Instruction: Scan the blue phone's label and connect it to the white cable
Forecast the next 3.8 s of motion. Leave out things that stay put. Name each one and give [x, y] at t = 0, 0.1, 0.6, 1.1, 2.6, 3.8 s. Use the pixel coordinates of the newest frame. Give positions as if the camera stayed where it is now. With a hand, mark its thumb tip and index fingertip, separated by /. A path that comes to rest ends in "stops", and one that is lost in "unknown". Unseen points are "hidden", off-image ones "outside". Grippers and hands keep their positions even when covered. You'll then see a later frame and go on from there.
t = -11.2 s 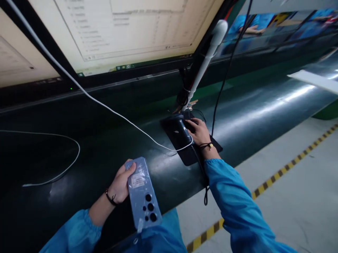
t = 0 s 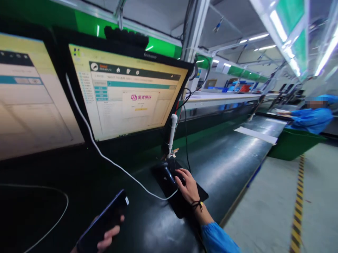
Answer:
blue phone: [103, 223] [107, 232] [110, 221] [108, 222] [99, 231] outside
black barcode scanner: [169, 179] [167, 177] [155, 219] [130, 235] [157, 205] [157, 205]
white cable: [114, 163] [114, 163] [114, 163] [114, 163] [119, 181] [126, 197]
left hand: [110, 210]/[122, 215] [115, 211]/[115, 211] [111, 208]/[111, 204] [110, 207]/[111, 204] [98, 204]/[111, 205] outside
right hand: [174, 177]/[173, 171] [164, 178]/[167, 175] [147, 232]/[149, 215] outside/[128, 242] [172, 242]/[166, 209] outside

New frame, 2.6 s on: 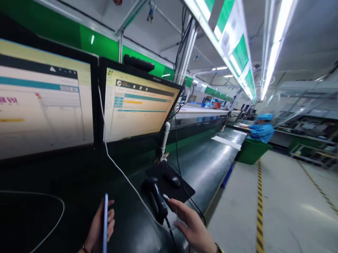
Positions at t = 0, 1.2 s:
blue phone: [106, 223] outside
white cable: [124, 176] [134, 187]
left hand: [105, 198]/[115, 201] outside
right hand: [171, 223]/[164, 199] [153, 235]/[150, 241]

